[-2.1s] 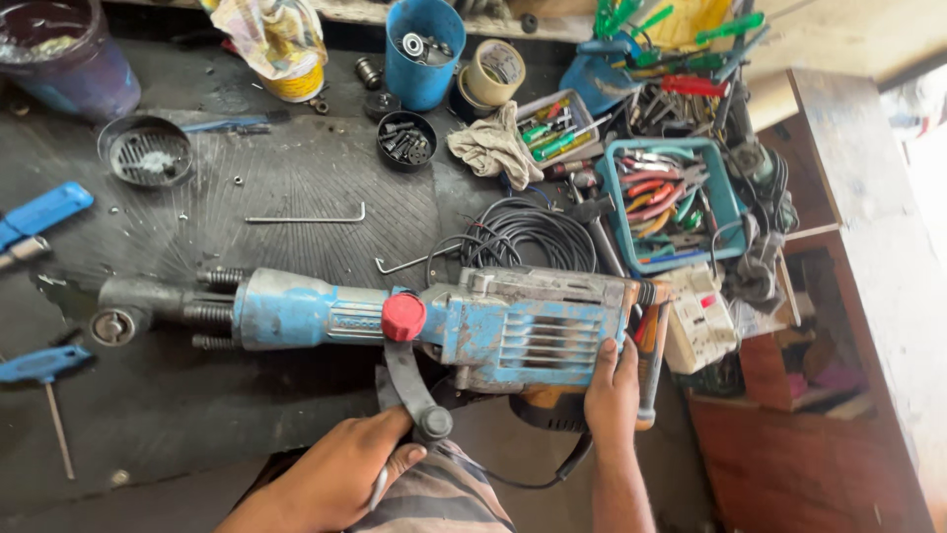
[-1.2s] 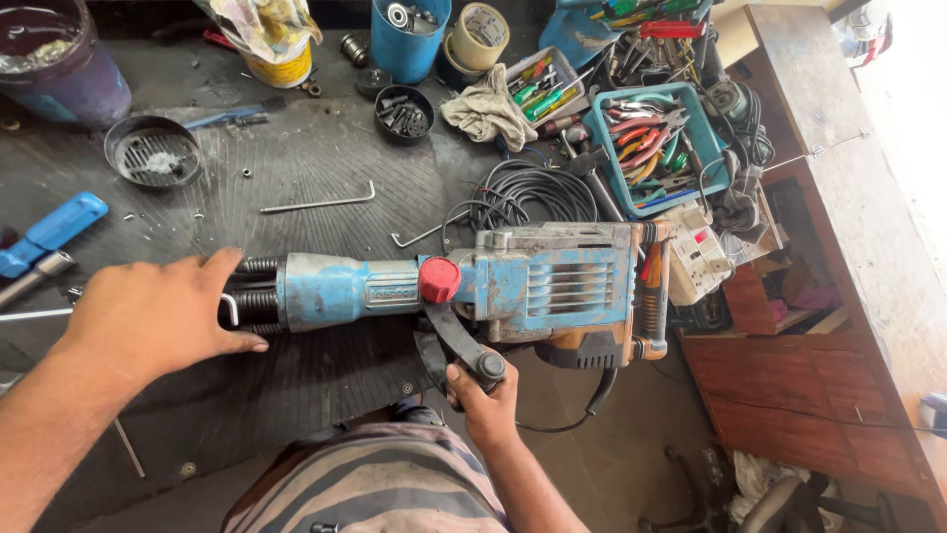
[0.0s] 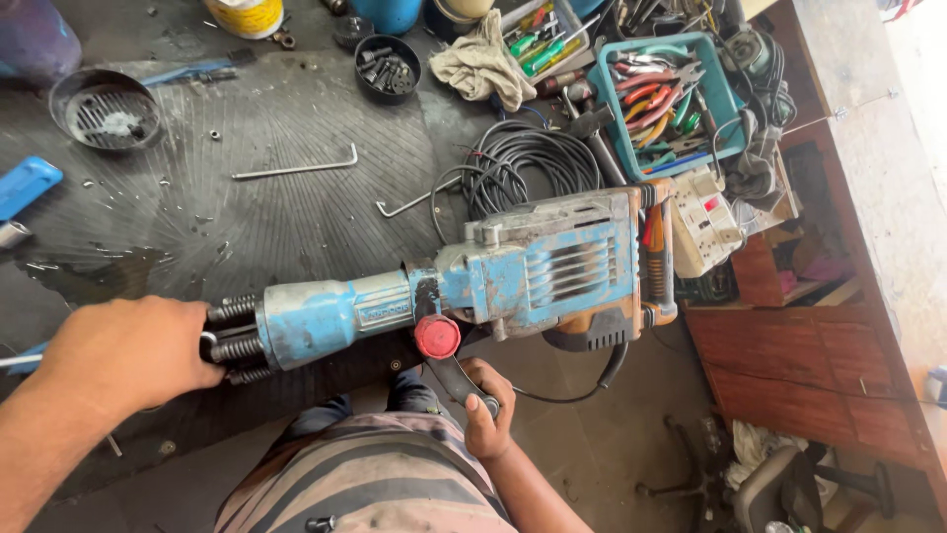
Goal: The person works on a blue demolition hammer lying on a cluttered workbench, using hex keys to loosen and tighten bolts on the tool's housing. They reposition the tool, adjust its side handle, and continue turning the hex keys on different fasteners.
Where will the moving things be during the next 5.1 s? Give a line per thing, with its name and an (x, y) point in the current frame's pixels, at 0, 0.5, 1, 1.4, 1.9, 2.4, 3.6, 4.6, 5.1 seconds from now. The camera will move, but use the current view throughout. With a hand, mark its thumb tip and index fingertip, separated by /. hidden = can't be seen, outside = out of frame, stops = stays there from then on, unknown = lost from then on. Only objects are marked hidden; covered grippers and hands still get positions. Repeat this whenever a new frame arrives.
blue demolition hammer: (444, 289) (451, 288) (467, 297) (466, 290) (463, 300) (444, 296) (451, 280) stops
long silver hex key: (96, 349) (128, 324) outside outside (101, 133) (126, 95) (376, 277) (360, 277) (366, 277)
left hand: (210, 380)/(186, 344) (167, 333)/(138, 290) (10, 329)/outside (21, 338)/outside (195, 95)/(199, 95) (202, 57)/(202, 56) (455, 260)/(443, 247) (437, 280)/(433, 257) (447, 272)/(432, 263)
right hand: (467, 399)/(462, 395) (635, 351)/(644, 337) (694, 289)/(674, 298) (677, 271)/(656, 275) (669, 264)/(650, 271) (669, 264)/(653, 274) (667, 262)/(663, 275) stops

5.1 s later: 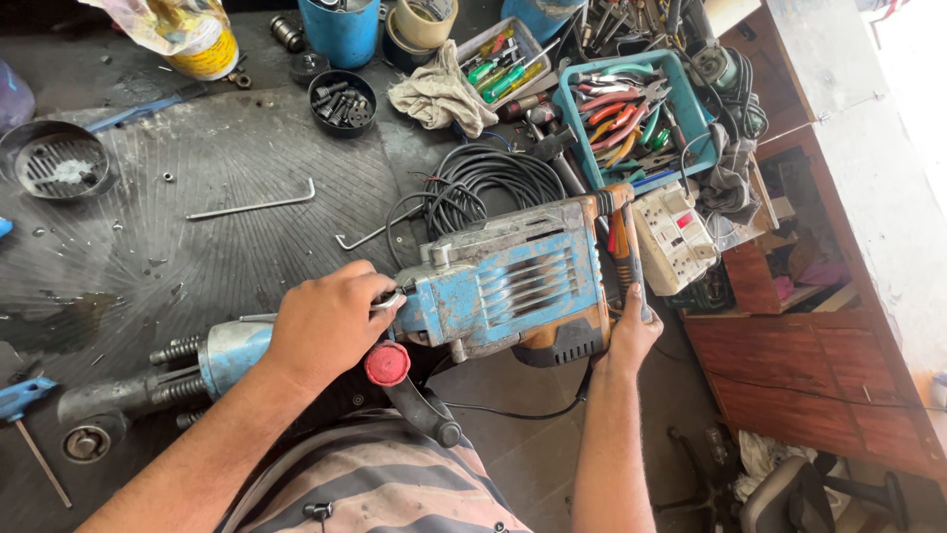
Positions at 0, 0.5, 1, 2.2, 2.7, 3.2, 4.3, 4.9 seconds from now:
long silver hex key: (318, 312) (311, 304) (290, 345) (349, 223) (354, 233) (352, 230) (351, 221) (349, 233)
left hand: (402, 304)/(388, 295) (401, 313)/(385, 282) (259, 239)/(285, 237) (377, 295)/(368, 287) (378, 305)/(374, 305) (380, 309)/(372, 296) (381, 298)/(371, 291) (373, 305)/(367, 303)
right hand: (641, 285)/(639, 298) (640, 284)/(639, 297) (608, 309)/(653, 307) (317, 152)/(314, 154) (324, 165)/(329, 176) (330, 174)/(320, 167) (328, 156)/(319, 154) (326, 175)/(320, 177)

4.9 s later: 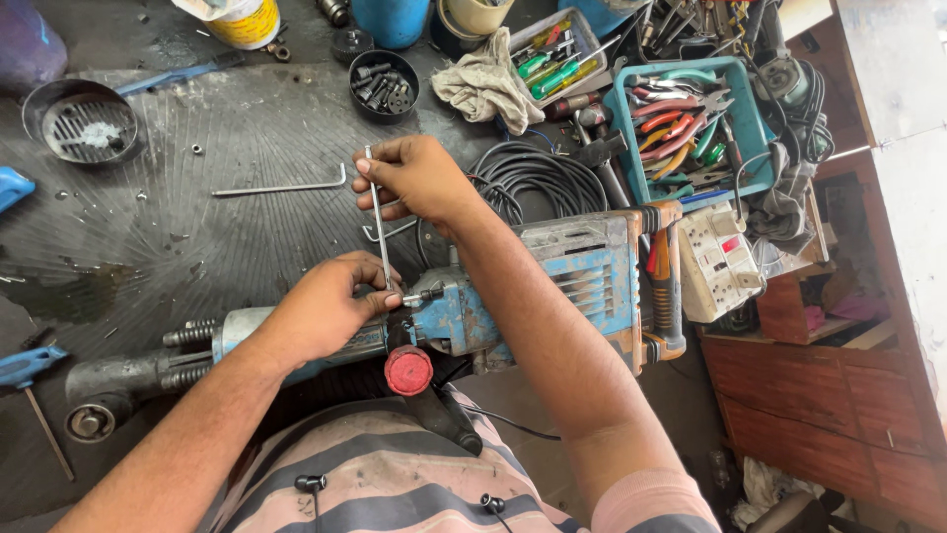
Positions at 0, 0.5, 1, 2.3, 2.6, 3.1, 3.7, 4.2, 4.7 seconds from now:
long silver hex key: (379, 225) (379, 227) (377, 240) (380, 220) (399, 239) (414, 395) (431, 396) (383, 216) (379, 233)
left hand: (397, 303)/(390, 299) (407, 292)/(393, 300) (410, 296)/(401, 306) (415, 305)/(403, 298) (407, 310)/(396, 292) (389, 350)/(403, 327) (390, 351)/(410, 332) (397, 282)/(405, 269) (402, 275)/(405, 266)
right hand: (361, 162)/(353, 162) (361, 163)/(353, 162) (357, 183)/(357, 183) (440, 305)/(439, 284) (435, 308)/(434, 290) (429, 304)/(427, 288) stops

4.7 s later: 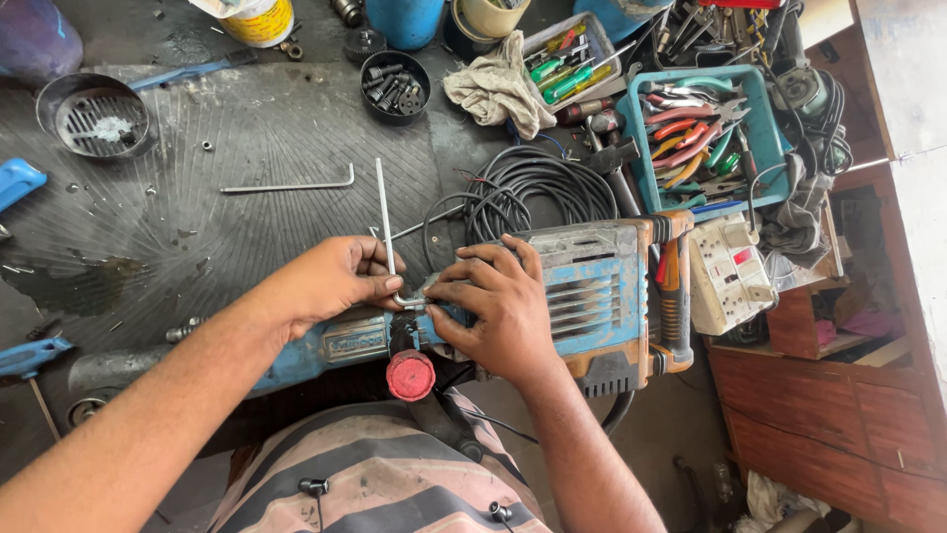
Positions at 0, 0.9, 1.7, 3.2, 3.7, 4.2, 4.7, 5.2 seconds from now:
long silver hex key: (386, 234) (416, 372) (365, 225) (413, 392) (380, 224) (377, 222) (432, 405) (415, 373)
left hand: (408, 278)/(412, 268) (393, 339)/(401, 329) (394, 292)/(388, 278) (398, 352)/(409, 338) (401, 286)/(397, 278) (394, 285)/(394, 275) (404, 359)/(405, 354) (388, 340)/(408, 325)

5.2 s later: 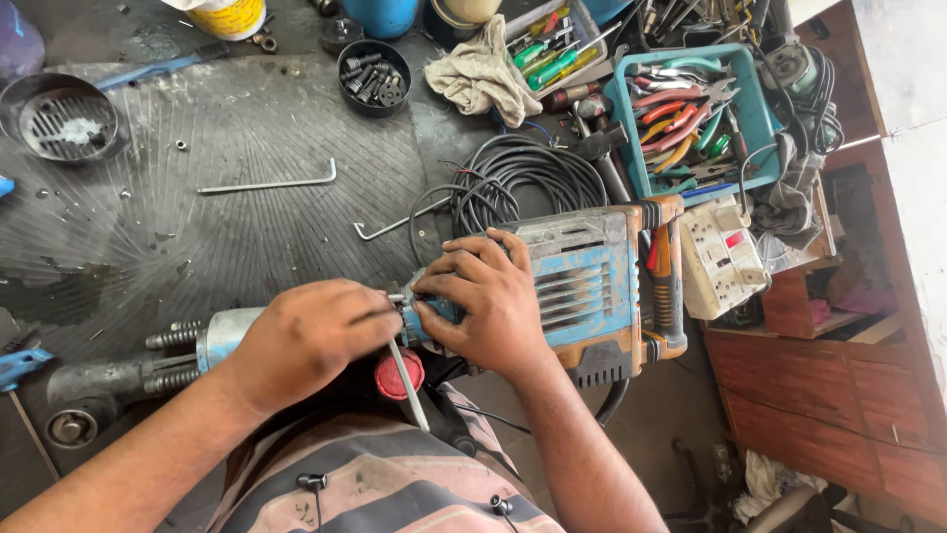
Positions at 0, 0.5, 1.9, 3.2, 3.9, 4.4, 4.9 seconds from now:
long silver hex key: (402, 370) (368, 215) (403, 302) (365, 227) (408, 395) (403, 384) (378, 343)
left hand: (375, 338)/(394, 322) (389, 274)/(390, 263) (384, 305)/(391, 303) (391, 271)/(388, 264) (390, 351)/(400, 336) (389, 344)/(402, 326) (371, 323)/(388, 309)

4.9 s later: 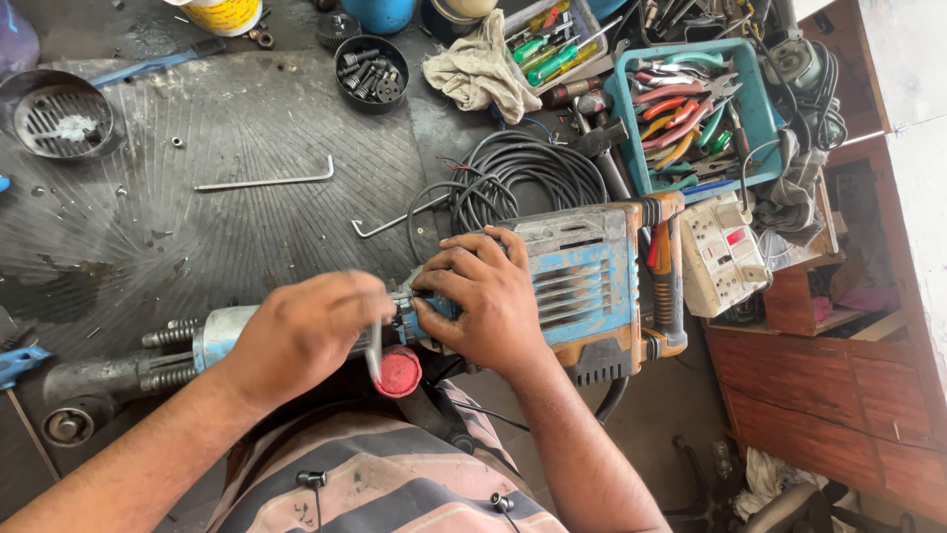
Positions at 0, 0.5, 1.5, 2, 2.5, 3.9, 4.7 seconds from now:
long silver hex key: (376, 341) (367, 210) (412, 397) (408, 393) (429, 390) (368, 223) (373, 237)
left hand: (369, 320)/(386, 306) (385, 265)/(386, 255) (386, 355)/(402, 340) (386, 352)/(399, 339) (382, 355)/(401, 338) (390, 257)/(393, 243) (402, 258)/(406, 250)

